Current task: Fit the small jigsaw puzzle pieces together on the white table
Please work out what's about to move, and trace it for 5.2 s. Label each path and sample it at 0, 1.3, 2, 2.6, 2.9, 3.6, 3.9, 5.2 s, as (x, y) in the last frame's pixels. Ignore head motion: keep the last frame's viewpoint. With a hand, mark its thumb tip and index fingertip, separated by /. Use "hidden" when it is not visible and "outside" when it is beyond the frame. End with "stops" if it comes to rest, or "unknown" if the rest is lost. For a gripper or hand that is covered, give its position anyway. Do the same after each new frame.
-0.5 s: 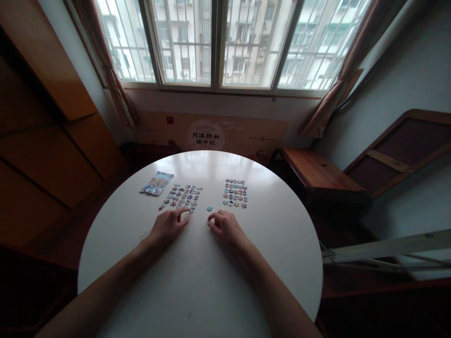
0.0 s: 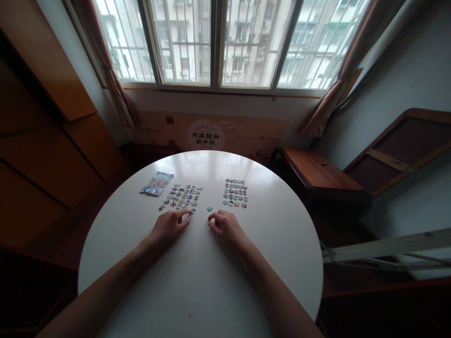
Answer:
small blue jigsaw piece: (193, 210) (192, 224) (194, 223) (192, 223) (195, 220) (201, 222) stops
left hand: (190, 217)/(191, 213) (191, 226)/(192, 222) (196, 230)/(196, 223) (195, 229)/(193, 226) (195, 222)/(197, 218) (202, 224)/(198, 222) stops

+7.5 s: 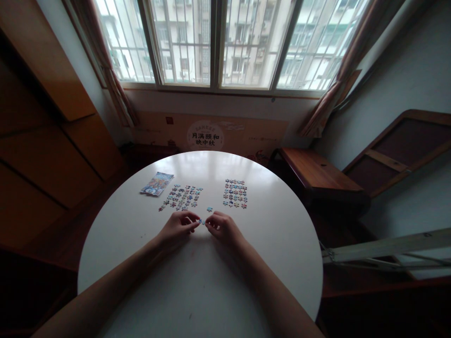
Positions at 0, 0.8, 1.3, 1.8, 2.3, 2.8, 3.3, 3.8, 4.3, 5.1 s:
small blue jigsaw piece: (203, 223) (203, 223) (203, 223) (203, 223) (203, 223) (203, 222) (203, 222) (203, 223) (228, 198) (211, 215)
left hand: (201, 223)/(200, 221) (201, 225)/(200, 221) (201, 225)/(200, 222) (201, 225)/(200, 222) (201, 225)/(200, 222) (201, 224)/(200, 222) (201, 224)/(200, 222) (201, 224)/(200, 221) (199, 222)/(199, 225) (205, 214)/(207, 211)
right hand: (208, 224)/(206, 227) (207, 224)/(206, 227) (207, 224)/(206, 228) (207, 225)/(206, 228) (207, 225)/(206, 227) (207, 224)/(206, 227) (207, 224)/(206, 227) (208, 224)/(206, 227) (228, 200)/(228, 202) (215, 214)/(213, 216)

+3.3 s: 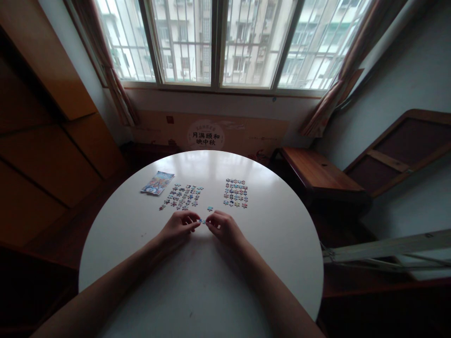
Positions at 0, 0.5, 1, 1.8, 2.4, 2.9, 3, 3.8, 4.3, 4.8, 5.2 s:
small blue jigsaw piece: (204, 222) (204, 222) (229, 198) (211, 214) (210, 212) stops
left hand: (201, 223)/(201, 221) (201, 224)/(201, 220) (200, 222)/(200, 224) (206, 213)/(207, 210) (207, 215)/(209, 214) (207, 215)/(209, 215) (206, 215)/(209, 214) (207, 217)/(211, 215) (207, 217)/(211, 215) (207, 218)/(212, 211) (210, 220)/(215, 212)
right hand: (208, 223)/(206, 226) (208, 223)/(206, 227) (228, 199)/(228, 201) (215, 213)/(213, 215) (214, 213)/(213, 215) (215, 213)/(213, 214) (215, 213)/(213, 214) (213, 215)/(209, 214) (212, 215)/(208, 214) (215, 213)/(211, 209) (215, 213)/(211, 212)

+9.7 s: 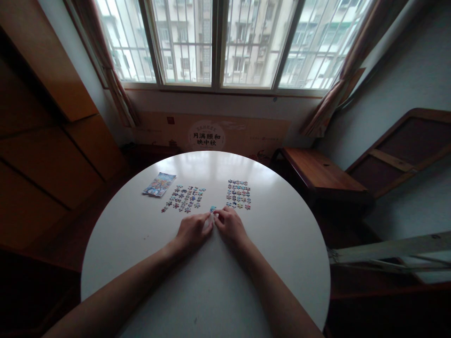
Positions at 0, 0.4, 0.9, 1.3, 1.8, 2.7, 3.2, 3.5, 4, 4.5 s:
small blue and purple jigsaw piece: (197, 205) (197, 205) (197, 205) (197, 206) (204, 220) (206, 220) (211, 215) stops
left hand: (212, 223)/(213, 215) (212, 222)/(213, 215) (208, 217)/(208, 211) (200, 213)/(199, 205) (206, 221)/(203, 221) (208, 221)/(208, 221) (211, 214)/(208, 215) (211, 213)/(209, 213) (212, 214)/(211, 210) (209, 216)/(209, 209)

